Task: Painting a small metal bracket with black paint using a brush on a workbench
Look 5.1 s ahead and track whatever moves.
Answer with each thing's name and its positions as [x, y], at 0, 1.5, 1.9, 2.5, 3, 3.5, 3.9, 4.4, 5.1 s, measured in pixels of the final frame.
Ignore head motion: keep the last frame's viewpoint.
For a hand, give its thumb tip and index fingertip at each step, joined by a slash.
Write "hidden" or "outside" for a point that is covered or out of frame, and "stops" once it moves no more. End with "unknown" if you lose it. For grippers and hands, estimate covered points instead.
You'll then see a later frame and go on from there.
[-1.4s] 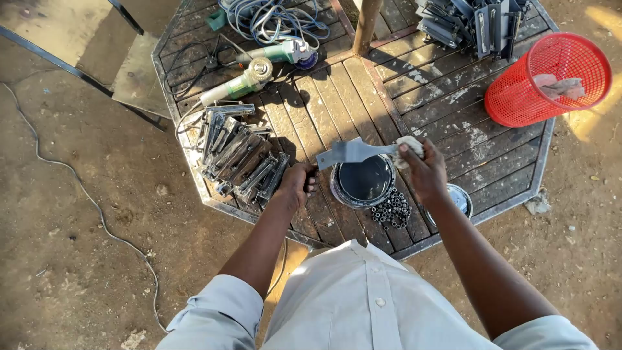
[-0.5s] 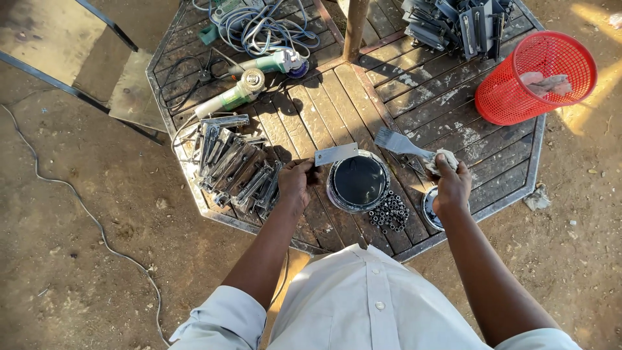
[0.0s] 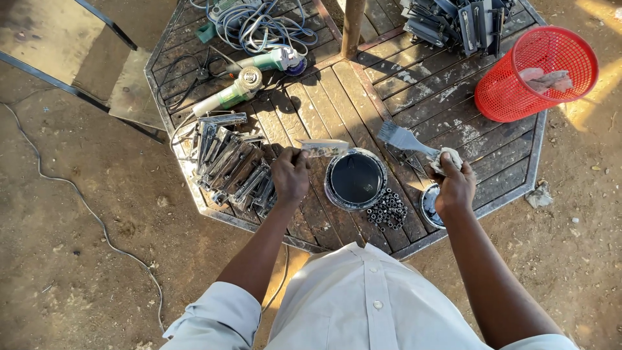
small metal angle bracket: [324, 148] [326, 162] [327, 162] [325, 162] [325, 161] [329, 160] [326, 157] [329, 157] [328, 152]
paintbrush with rag-wrapped handle: [416, 145] [366, 156] [378, 150] [353, 154] [364, 148] [387, 152] [380, 151] [388, 150] [389, 146]
left hand: [300, 151]/[304, 157] [308, 169]/[313, 171] [308, 170]/[311, 172] [305, 167]/[307, 172] [307, 166]/[308, 170] [306, 166]/[306, 170] [303, 164]/[302, 166] [305, 165]/[301, 168] [305, 162]/[307, 166]
right hand: [447, 155]/[449, 159] [388, 148]/[395, 148] [398, 147]/[406, 150] [376, 142]/[384, 141] [387, 140]/[395, 136] [416, 145]/[421, 148] [402, 144]/[411, 144] [411, 146]/[419, 150] [420, 143]/[426, 145]

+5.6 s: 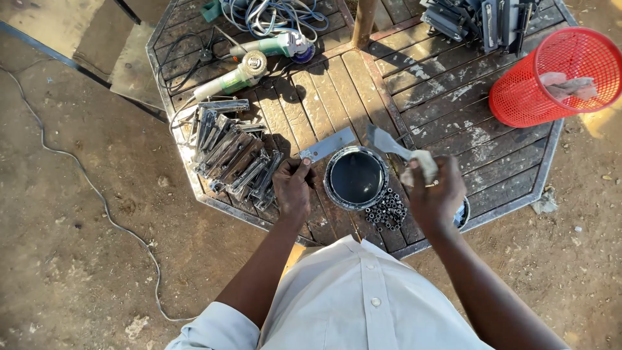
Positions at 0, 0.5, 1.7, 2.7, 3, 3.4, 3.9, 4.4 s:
small metal angle bracket: [326, 146] [329, 143] [339, 141] [344, 162] [343, 154] [344, 144] [345, 155] [336, 164]
paintbrush with rag-wrapped handle: [397, 148] [364, 176] [367, 162] [382, 153] [393, 149] [426, 147] [419, 161] [413, 156]
left hand: [306, 159]/[309, 165] [307, 156]/[310, 162] [312, 155]/[312, 162] [316, 164]/[316, 165] [320, 159]/[317, 160] [329, 152]/[332, 152] [336, 165]/[340, 159] [316, 173]/[312, 163]
right hand: [411, 161]/[426, 165] [370, 200]/[378, 197] [392, 175]/[406, 174] [419, 145]/[427, 144] [425, 145]/[434, 145] [462, 154]/[467, 159] [453, 168]/[455, 172] [447, 161]/[450, 166]

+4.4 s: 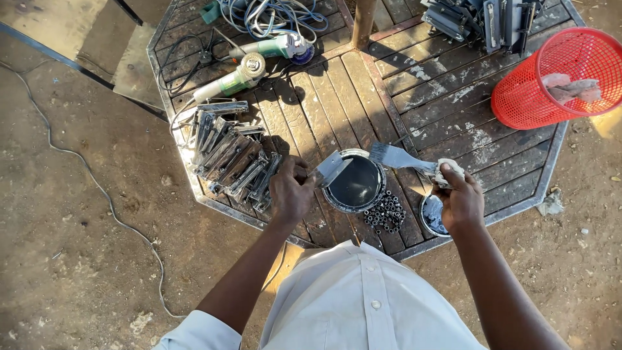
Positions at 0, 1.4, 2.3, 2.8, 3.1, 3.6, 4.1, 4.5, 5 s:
paintbrush with rag-wrapped handle: [410, 161] [363, 144] [398, 135] [359, 160] [342, 196] [345, 220] [361, 174] [371, 181] [387, 129]
left hand: [313, 177]/[308, 167] [306, 175]/[304, 175] [320, 188]/[318, 191] [324, 194]/[323, 194] [326, 196]/[326, 194] [327, 198]/[326, 193] [320, 195]/[322, 189] stops
right hand: [445, 167]/[448, 171] [387, 132]/[397, 135] [419, 131]/[430, 138] [366, 171]/[373, 166] [355, 225]/[348, 219] [351, 245]/[353, 234] [374, 161]/[383, 161] [392, 169]/[403, 171] [404, 122]/[413, 122]

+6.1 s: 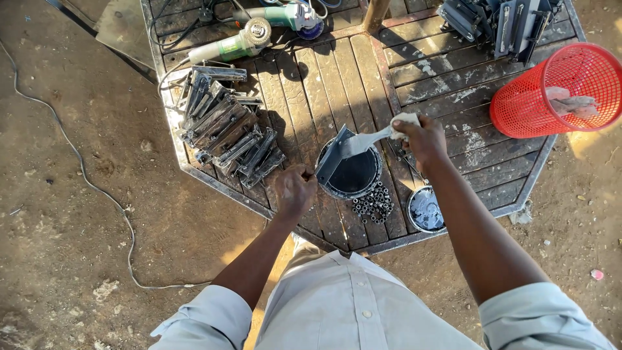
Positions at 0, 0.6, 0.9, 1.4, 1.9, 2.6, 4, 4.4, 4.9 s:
paintbrush with rag-wrapped handle: [371, 139] [382, 119] [379, 125] [391, 119] [355, 168] [346, 203] [356, 177] [359, 173] [368, 159]
right hand: [394, 122]/[406, 120] [410, 105]/[416, 107] [405, 114]/[412, 118] [405, 116]/[414, 124] [364, 182]/[369, 180] [356, 213]/[360, 209] [366, 199]/[366, 197] [371, 185]/[370, 178] [393, 154]/[402, 155]

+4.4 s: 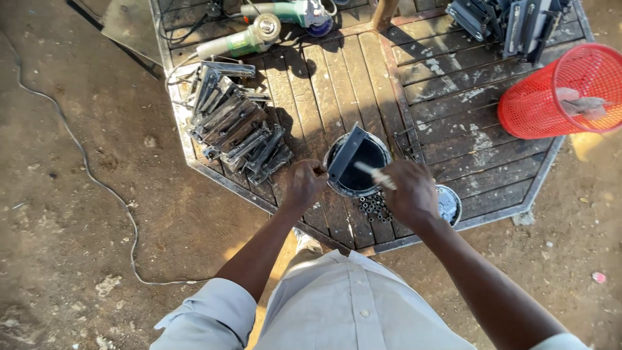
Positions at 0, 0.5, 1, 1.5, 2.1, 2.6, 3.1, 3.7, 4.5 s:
paintbrush with rag-wrapped handle: [372, 172] [383, 158] [401, 144] [401, 134] [397, 145] [416, 117] [379, 153] [362, 185] [361, 145]
left hand: [326, 174]/[325, 171] [326, 175]/[326, 174] [325, 173]/[325, 171] [329, 174]/[328, 172] [322, 175]/[323, 171] [326, 175]/[326, 174] [323, 174]/[324, 171] [324, 175]/[326, 171] [305, 166]/[307, 163]
right hand: [385, 185]/[384, 177] [409, 153]/[417, 155] [432, 142]/[437, 145] [427, 127]/[435, 129] [427, 140]/[435, 140] [439, 113]/[445, 117] [386, 161]/[398, 163] [380, 179]/[390, 187] [383, 141]/[391, 140]

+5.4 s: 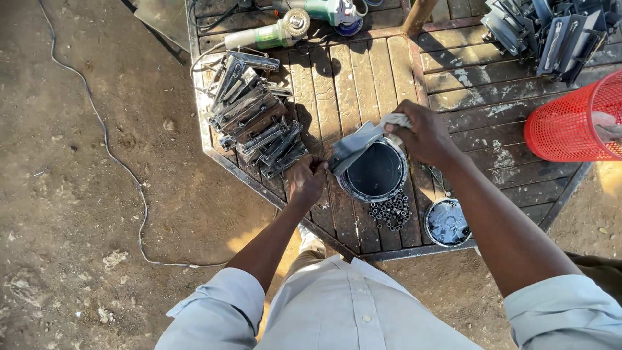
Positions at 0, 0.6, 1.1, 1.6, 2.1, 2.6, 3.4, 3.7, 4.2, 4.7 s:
small metal angle bracket: [352, 146] [354, 152] [355, 149] [354, 151] [353, 150] [354, 149] [365, 158] [370, 167] [373, 159] [385, 143]
paintbrush with rag-wrapped handle: [369, 138] [377, 128] [429, 106] [411, 107] [423, 142] [398, 160] stops
thin dark metal rod: [431, 161] [431, 161] [431, 161] [431, 161] [431, 161] [431, 161] [431, 161] [429, 156] [468, 141] [440, 184]
left hand: [325, 166]/[325, 165] [324, 165]/[324, 165] [324, 165]/[324, 164] [324, 168]/[322, 167] [323, 169]/[320, 166] [326, 168]/[326, 170] [355, 192]/[352, 195] [362, 202]/[362, 204] [358, 193]/[360, 195] [375, 201]/[379, 201]
right hand: [390, 127]/[396, 123] [401, 122]/[411, 118] [453, 106]/[465, 102] [434, 103]/[445, 102] [448, 159]/[449, 160] [414, 182]/[426, 190] [435, 177]/[429, 185] [416, 159]/[422, 157] [464, 148]/[461, 146] [475, 173]/[471, 167]

